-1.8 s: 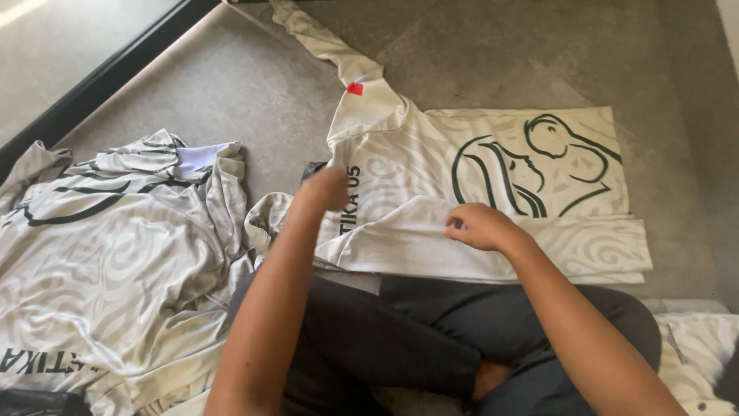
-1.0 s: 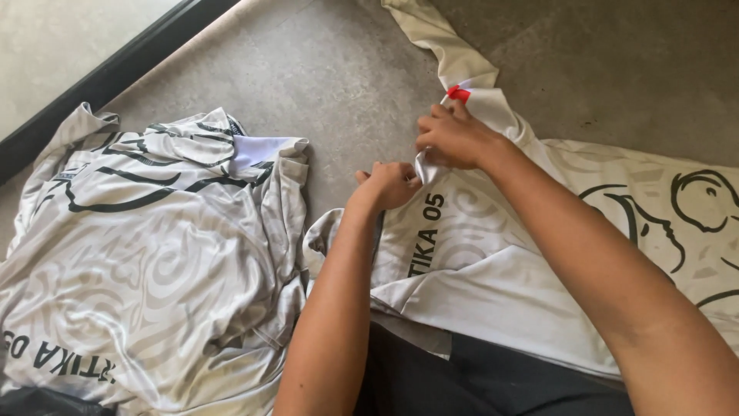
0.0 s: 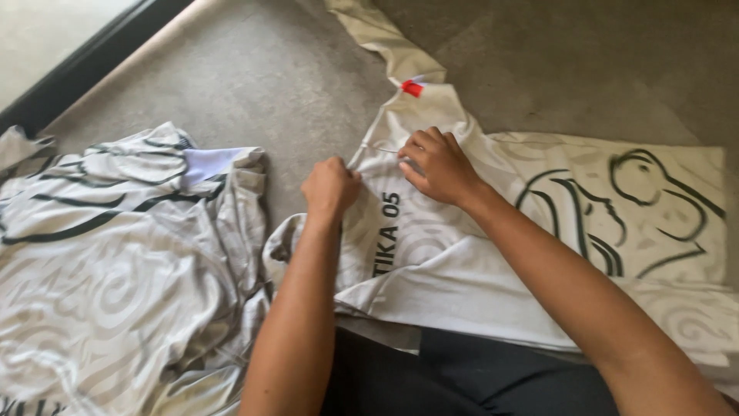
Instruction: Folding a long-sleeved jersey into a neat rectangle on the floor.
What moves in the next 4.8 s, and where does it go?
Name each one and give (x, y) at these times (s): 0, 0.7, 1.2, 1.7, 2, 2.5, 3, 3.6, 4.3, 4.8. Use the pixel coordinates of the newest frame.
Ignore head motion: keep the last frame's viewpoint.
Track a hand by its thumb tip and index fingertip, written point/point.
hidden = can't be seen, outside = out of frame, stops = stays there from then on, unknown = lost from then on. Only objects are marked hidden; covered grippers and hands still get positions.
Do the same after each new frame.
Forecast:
white swirl-patterned long-sleeved jersey: (525, 237) (521, 246) (539, 246) (546, 284) (552, 291) (549, 297) (557, 309) (535, 296) (510, 297) (524, 306)
left hand: (353, 175)/(341, 176) (448, 164)/(466, 138) (456, 149)/(462, 126) (452, 288)/(437, 275) (436, 242)/(397, 240) (427, 251)/(408, 232) (468, 323)/(483, 321) (452, 309)/(448, 296) (341, 210)/(342, 186) (350, 208)/(353, 204)
right hand: (407, 166)/(406, 159) (691, 189)/(690, 174) (731, 193)/(728, 182) (704, 309)/(704, 295) (689, 299)/(692, 293) (511, 293)/(509, 282) (495, 305)/(491, 282) (564, 312)/(579, 311) (363, 267)/(370, 233) (377, 291)/(370, 276)

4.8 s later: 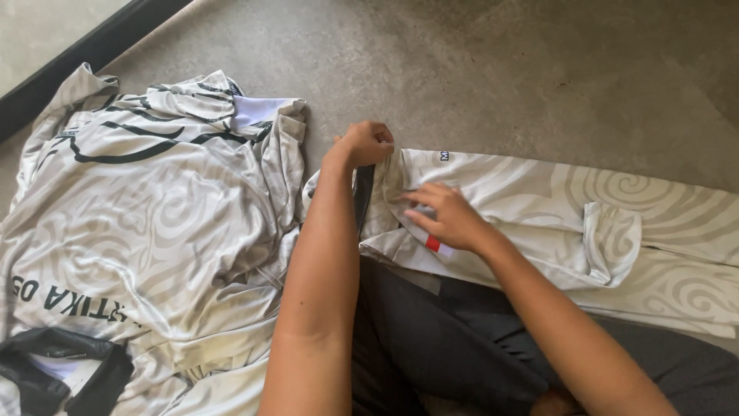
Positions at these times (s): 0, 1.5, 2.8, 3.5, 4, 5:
white swirl-patterned long-sleeved jersey: (543, 235) (515, 222) (522, 217) stops
left hand: (389, 149)/(390, 147) (372, 125)/(362, 128) (447, 151)/(421, 120) (446, 151)/(423, 120) stops
right hand: (413, 213)/(406, 202) (693, 197)/(710, 183) (579, 205)/(581, 174) (547, 207)/(542, 182) (661, 201)/(689, 195) (641, 184)/(665, 174)

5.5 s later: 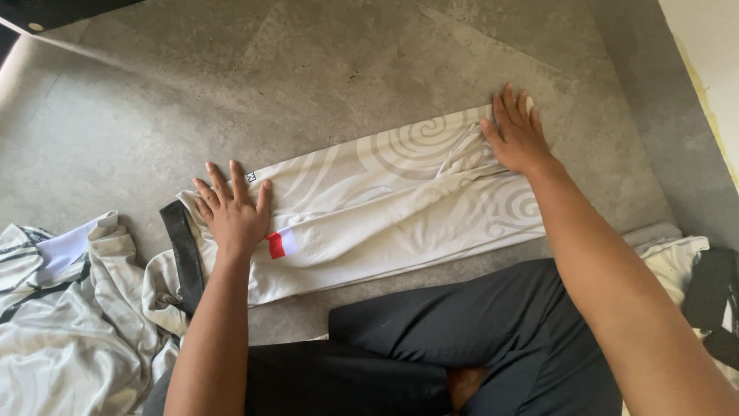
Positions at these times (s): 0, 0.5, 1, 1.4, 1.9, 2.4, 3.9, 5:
left hand: (269, 185)/(232, 165) (268, 184)/(233, 164) (264, 187)/(227, 167) (262, 187)/(226, 167) (260, 188)/(224, 167) (257, 188)/(220, 168) (249, 184)/(214, 164) (250, 186)/(213, 166)
right hand: (482, 117)/(497, 97) (491, 111)/(514, 88) (397, 170)/(399, 137) (434, 140)/(450, 108) (406, 167)/(405, 139) (387, 174)/(385, 139) (434, 127)/(447, 102) (460, 116)/(478, 96)

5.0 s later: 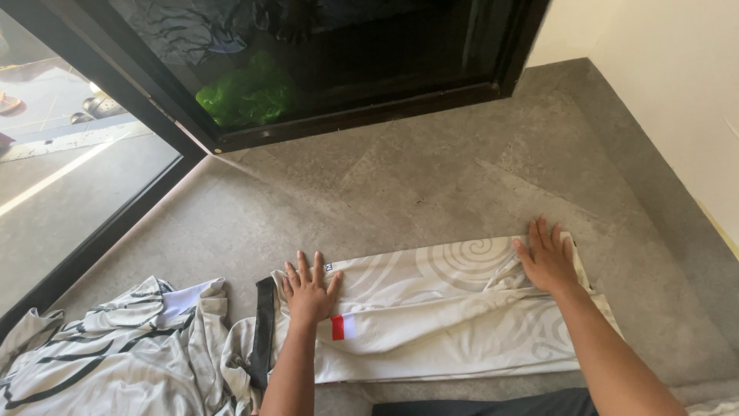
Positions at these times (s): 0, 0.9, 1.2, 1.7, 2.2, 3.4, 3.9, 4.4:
right hand: (517, 240)/(534, 226) (504, 241)/(516, 225) (519, 238)/(532, 223) (500, 239)/(513, 223) (517, 240)/(530, 224) (468, 272)/(470, 245) (468, 271)/(473, 242) (473, 272)/(476, 241)

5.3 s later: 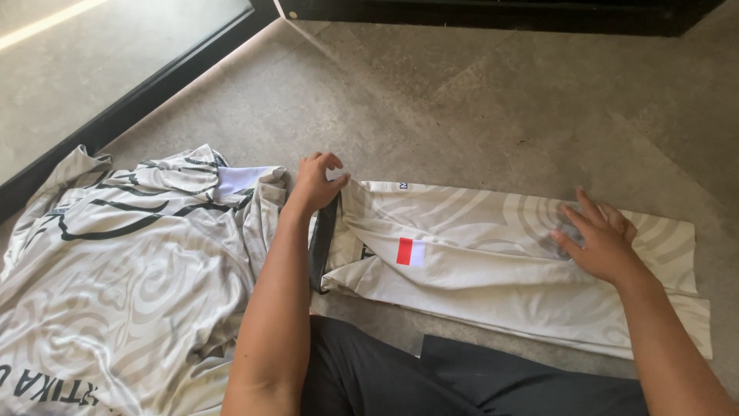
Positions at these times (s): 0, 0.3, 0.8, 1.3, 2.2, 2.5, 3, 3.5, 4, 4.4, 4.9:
white swirl-patterned long-sleeved jersey: (503, 260) (506, 262) (508, 259) (508, 258) (488, 259) (494, 262) (494, 268) (495, 262) (496, 263) (501, 265) (506, 276)
left hand: (345, 179)/(339, 171) (368, 224)/(371, 206) (387, 236)/(384, 213) (429, 284)/(439, 247) (453, 257)/(457, 245) (464, 260)/(466, 248) (499, 324)/(508, 315) (476, 269)/(475, 247) (454, 254)/(463, 246) (460, 269)/(456, 261) (371, 199)/(372, 184)
right hand: (556, 234)/(563, 210) (517, 257)/(518, 233) (517, 270)/(525, 265) (531, 308)/(528, 302) (689, 286)/(698, 290) (688, 291)/(701, 298) (711, 283)/(726, 270) (718, 281)/(697, 270) (710, 290)/(698, 274) (719, 295)/(707, 286) (661, 272)/(682, 248)

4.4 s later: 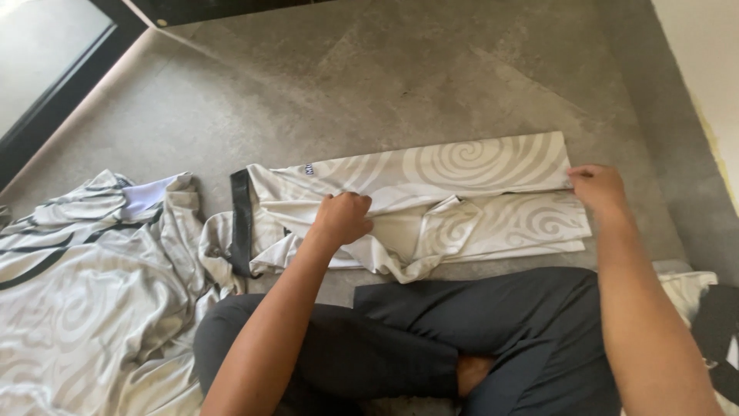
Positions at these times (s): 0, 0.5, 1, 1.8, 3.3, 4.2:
left hand: (361, 219)/(358, 214) (265, 177)/(263, 163) (241, 201)/(249, 178) (235, 183)/(239, 176) (232, 182)/(238, 177) (283, 212)/(274, 205)
right hand: (577, 181)/(569, 177) (527, 174)/(541, 149) (522, 171)/(543, 148) (287, 194)/(280, 174) (465, 157)/(477, 132) (479, 185)/(478, 168)

